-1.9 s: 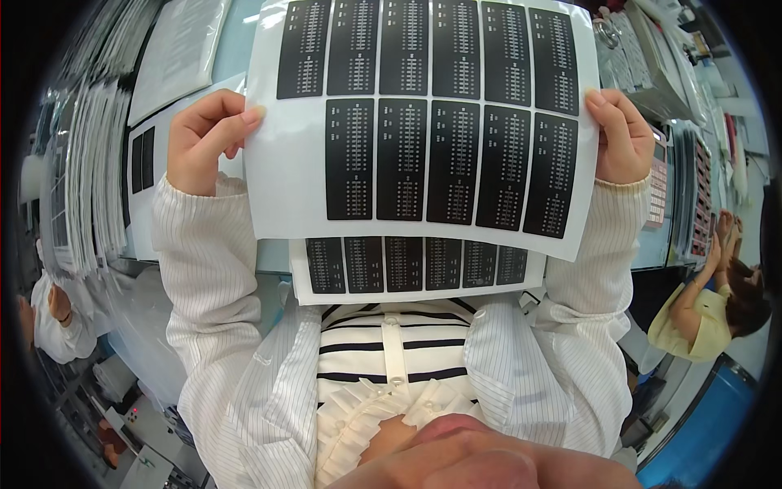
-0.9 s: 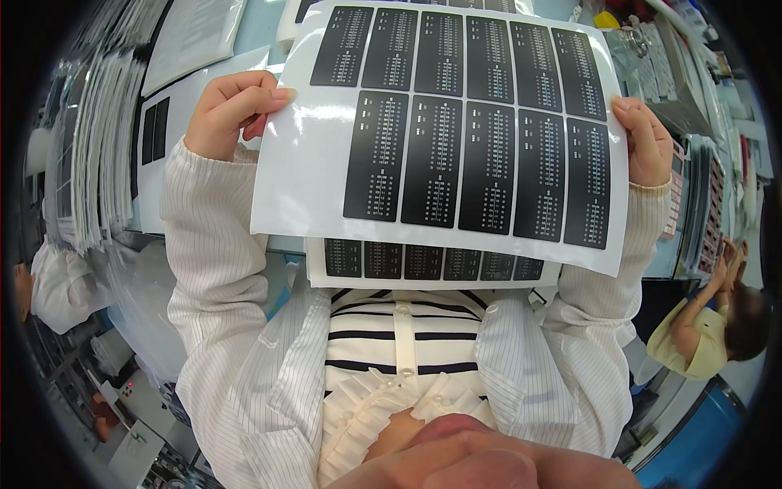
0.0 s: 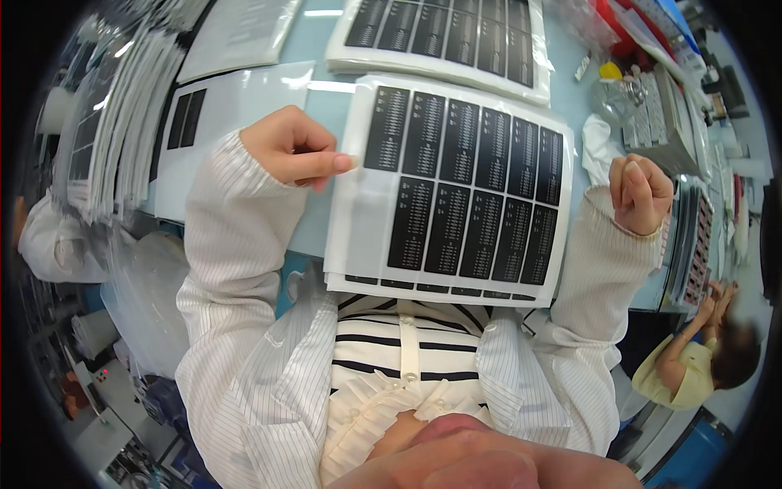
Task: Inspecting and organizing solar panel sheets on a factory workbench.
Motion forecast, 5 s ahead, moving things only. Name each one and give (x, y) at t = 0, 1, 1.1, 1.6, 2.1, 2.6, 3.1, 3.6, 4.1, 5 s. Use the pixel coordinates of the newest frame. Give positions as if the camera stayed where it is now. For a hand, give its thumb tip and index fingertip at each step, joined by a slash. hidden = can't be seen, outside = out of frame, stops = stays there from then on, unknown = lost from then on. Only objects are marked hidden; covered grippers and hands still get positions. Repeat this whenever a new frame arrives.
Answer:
white sheet of black panels: (459, 186) (455, 175) (455, 175) (455, 175) (455, 175) (455, 175) (455, 175) (455, 175) (455, 175) (479, 182)
small black panel label: (193, 119) (193, 119) (193, 119) (201, 139) (195, 146) (198, 74) (362, 205) (376, 220) (378, 219) (393, 207)
left hand: (351, 166)/(312, 188) (283, 190)/(267, 156) (286, 189)/(265, 158) (284, 187)/(267, 161) (287, 188)/(269, 159) (288, 182)/(269, 143) (260, 149)/(243, 116) (288, 176)/(281, 141) (347, 191)/(342, 164) (365, 184)/(351, 182)
right hand: (632, 166)/(633, 197) (220, 153)/(222, 91) (228, 152)/(225, 88) (221, 160)/(219, 100) (211, 149)/(215, 125) (216, 26)/(222, 31) (440, 218)/(434, 200) (407, 247)/(404, 236) (404, 261)/(402, 245) (566, 222)/(563, 217)

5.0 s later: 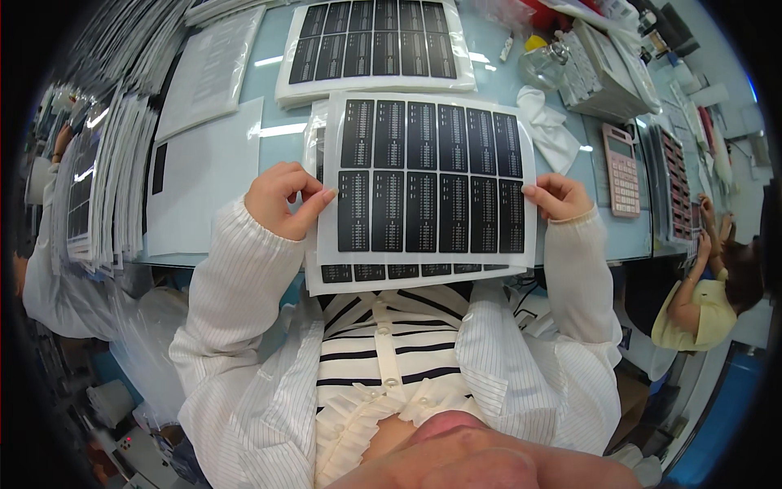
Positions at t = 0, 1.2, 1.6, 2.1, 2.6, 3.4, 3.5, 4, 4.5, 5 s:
white sheet of black panels: (430, 175) (374, 40) (386, 37) stops
small black panel label: (353, 211) (304, 66) (318, 62) stops
clear plastic film: hidden (382, 189) (382, 189) (382, 189) (376, 194) (439, 218) (444, 220) (511, 268) (567, 318) (676, 269)
left hand: (326, 197)/(315, 198) (272, 59)/(261, 63) (334, 166)/(329, 118) (337, 176)/(332, 121) (311, 110)/(301, 126) (323, 127)/(315, 139) (324, 126)/(314, 139) (320, 118)/(304, 136) (315, 113)/(302, 132) (297, 113)/(292, 129)
right hand: (527, 193)/(525, 190) (458, 35)/(464, 40) (475, 32)/(492, 23) (357, 134)/(342, 112) (368, 139)/(362, 135) (479, 247)/(474, 243) (487, 253)/(482, 250) (567, 288)/(568, 289) (606, 331)/(607, 328) (696, 305)/(702, 295)

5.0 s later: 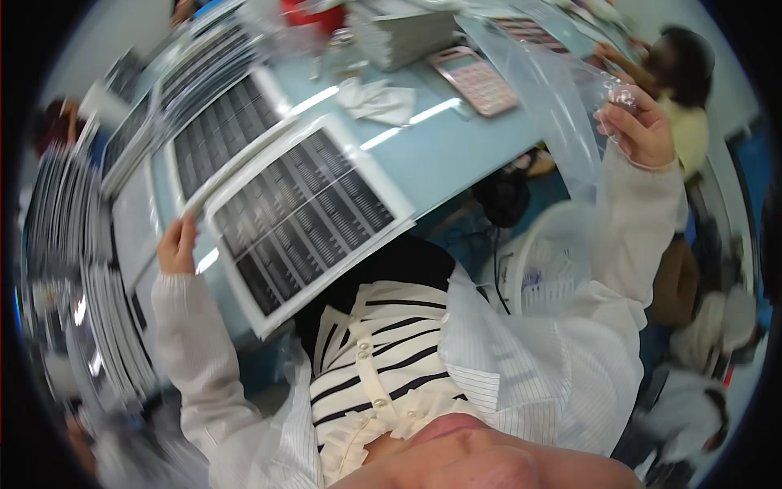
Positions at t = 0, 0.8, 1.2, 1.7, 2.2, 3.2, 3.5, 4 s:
clear plastic film: (562, 104) (196, 433) (203, 458) (213, 451) (223, 429) (184, 385) stops
white sheet of black panels: (299, 216) (299, 216) (299, 216) (299, 216) (299, 216) (299, 216) (299, 186) (336, 168)
left hand: (190, 220)/(196, 234) (224, 379)/(211, 357) (190, 468)/(191, 447) (181, 464)/(187, 439) (141, 419)/(144, 404) (295, 285)/(267, 249) (298, 284)/(266, 250) (238, 279)/(230, 265)
right hand: (613, 111)/(610, 99) (212, 336)/(163, 311) (274, 89)/(261, 61) (404, 80)/(397, 71) (366, 121)/(359, 111) (351, 133)/(335, 106) (355, 119)/(348, 99) (436, 88)/(423, 75)

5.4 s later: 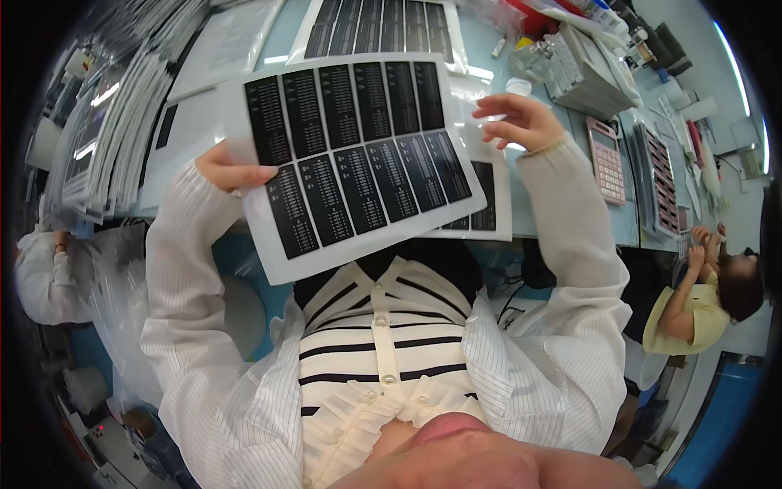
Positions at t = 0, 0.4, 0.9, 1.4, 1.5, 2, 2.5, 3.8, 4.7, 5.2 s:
white sheet of black panels: (357, 149) (392, 133) (398, 135) (381, 157) (382, 156) (379, 155) (400, 125) (397, 105) (385, 99) (386, 96)
left hand: (268, 178)/(276, 144) (306, 134)/(312, 115) (294, 124)/(295, 134) (299, 132)/(286, 147) (301, 129)/(289, 145) (283, 129)/(285, 143) (278, 114)/(262, 138) (275, 102)/(265, 124) (273, 107)/(262, 124) (272, 104)/(258, 124)
right hand: (485, 131)/(480, 105) (491, 125)/(487, 126) (508, 125)/(506, 129) (481, 129)/(492, 143) (476, 130)/(488, 143) (474, 134)/(483, 146) (509, 112)/(513, 122) (526, 113)/(521, 119) stops

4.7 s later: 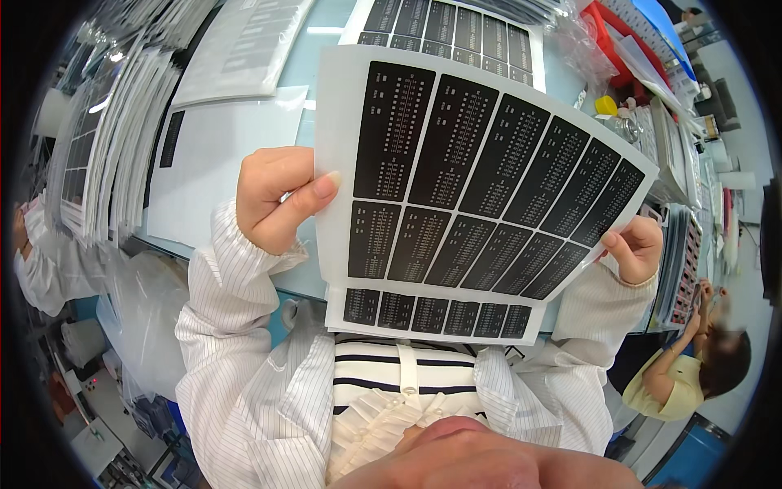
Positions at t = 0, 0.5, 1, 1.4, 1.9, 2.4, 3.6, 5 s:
white sheet of black panels: (479, 202) (481, 199) (482, 202) (483, 204) (484, 202) (486, 208) (460, 188) (463, 187)
left hand: (328, 181)/(311, 196) (327, 178)/(305, 195) (323, 176)/(302, 193) (316, 172)/(305, 187) (318, 170)/(308, 184) (314, 172)/(301, 188) (243, 156)/(236, 141) (251, 154)/(240, 135)
right hand: (608, 235)/(603, 236) (610, 232)/(602, 230) (609, 233)/(602, 229) (608, 235)/(601, 232) (608, 235)/(601, 231) (609, 238)/(602, 236) (586, 229)/(583, 237) (576, 224)/(579, 236)

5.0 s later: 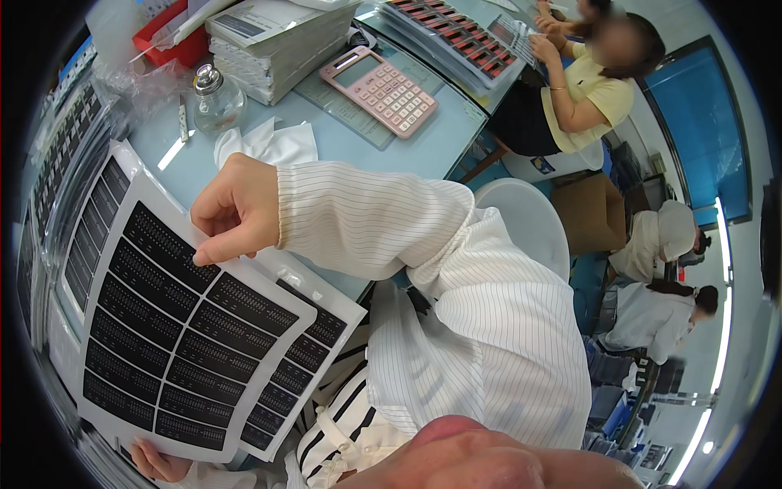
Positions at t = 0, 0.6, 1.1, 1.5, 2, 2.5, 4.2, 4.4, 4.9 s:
white sheet of black panels: (183, 324) (180, 329) (173, 351) (176, 350) (173, 355) (183, 345) (169, 357) stops
left hand: (148, 435)/(133, 437) (150, 443)/(135, 441) (148, 449)/(134, 438) (150, 441)/(145, 436) (149, 436)/(159, 444) (160, 442)/(156, 449) (148, 440)/(157, 442) stops
right hand: (206, 264)/(235, 248) (204, 264)/(233, 248) (206, 263)/(235, 251) (213, 255)/(238, 247) (231, 229)/(240, 227) (220, 248)/(239, 242) (236, 229)/(241, 226) (233, 226)/(236, 222) (230, 227)/(236, 219)

